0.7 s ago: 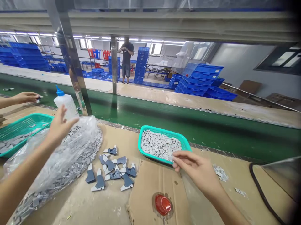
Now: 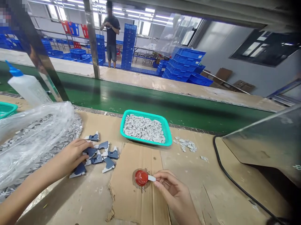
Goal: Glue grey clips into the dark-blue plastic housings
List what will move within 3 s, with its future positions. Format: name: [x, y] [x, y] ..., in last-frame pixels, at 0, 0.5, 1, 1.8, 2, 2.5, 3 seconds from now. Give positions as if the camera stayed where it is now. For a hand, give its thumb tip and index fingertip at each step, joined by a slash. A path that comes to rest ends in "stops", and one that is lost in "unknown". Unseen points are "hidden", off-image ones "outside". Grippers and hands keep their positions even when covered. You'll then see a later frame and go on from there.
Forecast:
dark-blue plastic housing: [89, 152] [93, 150] [117, 183] [126, 197] [123, 201] [118, 221] [101, 197]
small grey clip: [152, 178] [148, 177] [150, 181] [145, 194] [141, 200] [135, 208] [113, 194]
left hand: [88, 153]/[93, 149] [94, 152]/[90, 144] [121, 185]/[124, 179] [133, 200]/[134, 193] [133, 204]/[135, 197] [134, 214]/[135, 204] [115, 187]/[115, 161]
right hand: [154, 180]/[153, 179] [150, 180]/[148, 179] [153, 183]/[150, 181] [149, 199]/[147, 193] [145, 205]/[141, 197] [138, 209]/[136, 211] unknown

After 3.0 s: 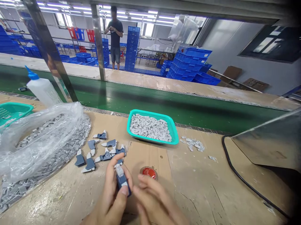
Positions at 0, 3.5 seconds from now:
dark-blue plastic housing: [122, 178] [86, 98]
dark-blue plastic housing: [101, 136] [124, 187]
left hand: [126, 180]/[124, 156] [134, 189]/[130, 182]

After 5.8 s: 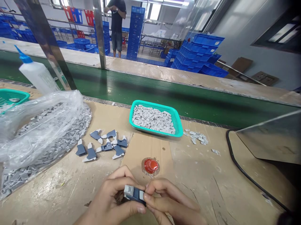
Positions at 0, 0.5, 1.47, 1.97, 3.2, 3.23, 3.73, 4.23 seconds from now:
dark-blue plastic housing: [135, 194] [131, 165] [103, 87] stops
dark-blue plastic housing: [81, 149] [81, 149] [82, 145] [82, 143] [130, 179] [130, 177] [135, 172] [138, 177]
small grey clip: [142, 196] [131, 166] hidden hidden hidden hidden hidden hidden
small grey clip: hidden hidden hidden [165, 127] [153, 176] [157, 171] [156, 166] [160, 165]
left hand: [142, 205]/[147, 198] [134, 163]/[130, 143] [100, 136]/[102, 127] [85, 142]/[84, 131] [134, 173]/[135, 173] [131, 172]/[133, 169] [142, 179]/[133, 169] [143, 185]/[136, 172]

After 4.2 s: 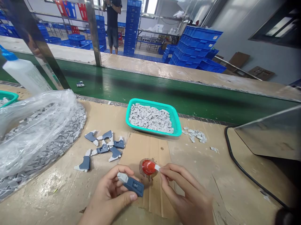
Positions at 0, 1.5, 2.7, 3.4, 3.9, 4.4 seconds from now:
dark-blue plastic housing: [132, 184] [114, 160] [87, 83] stops
dark-blue plastic housing: [91, 136] [91, 136] [84, 136] [129, 185] [125, 207] [128, 187]
small grey clip: hidden hidden hidden hidden [154, 205] [152, 183]
left hand: [139, 191]/[132, 176] [110, 148]/[110, 131] [87, 137]/[89, 131] [155, 184]/[150, 181] [146, 209]/[154, 211] [143, 187]/[141, 183]
right hand: [166, 175]/[162, 174] [151, 150]/[139, 138] [158, 114]/[157, 115] unknown

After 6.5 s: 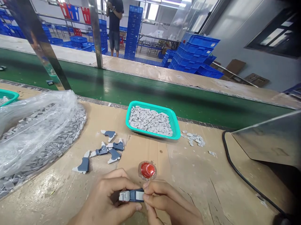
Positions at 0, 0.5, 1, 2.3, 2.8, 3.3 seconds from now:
dark-blue plastic housing: [132, 196] hidden hidden [103, 85] stops
dark-blue plastic housing: [110, 134] [110, 134] [110, 134] [104, 131] [107, 150] [113, 179]
small grey clip: [140, 196] [140, 209] [120, 182] hidden hidden hidden
small grey clip: hidden hidden hidden [158, 163] [156, 172] [153, 181]
left hand: [141, 205]/[144, 197] [140, 222]/[139, 185] [117, 176]/[133, 172] [103, 128]/[108, 123] unknown

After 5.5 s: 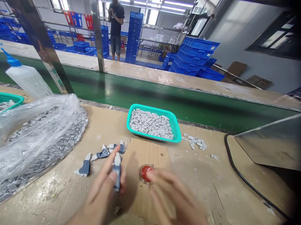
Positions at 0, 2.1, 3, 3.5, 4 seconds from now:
dark-blue plastic housing: [117, 173] [76, 91] stops
dark-blue plastic housing: [84, 167] [80, 164] [127, 186] [127, 199] [119, 175]
small grey clip: hidden [155, 175] [159, 174] [134, 200] hidden
left hand: [115, 168]/[118, 148] [82, 168]/[80, 154] [135, 194]/[135, 183] [136, 212]/[135, 193] [117, 169]/[119, 146]
right hand: [154, 189]/[145, 176] [162, 182]/[157, 180] [168, 185]/[164, 182] unknown

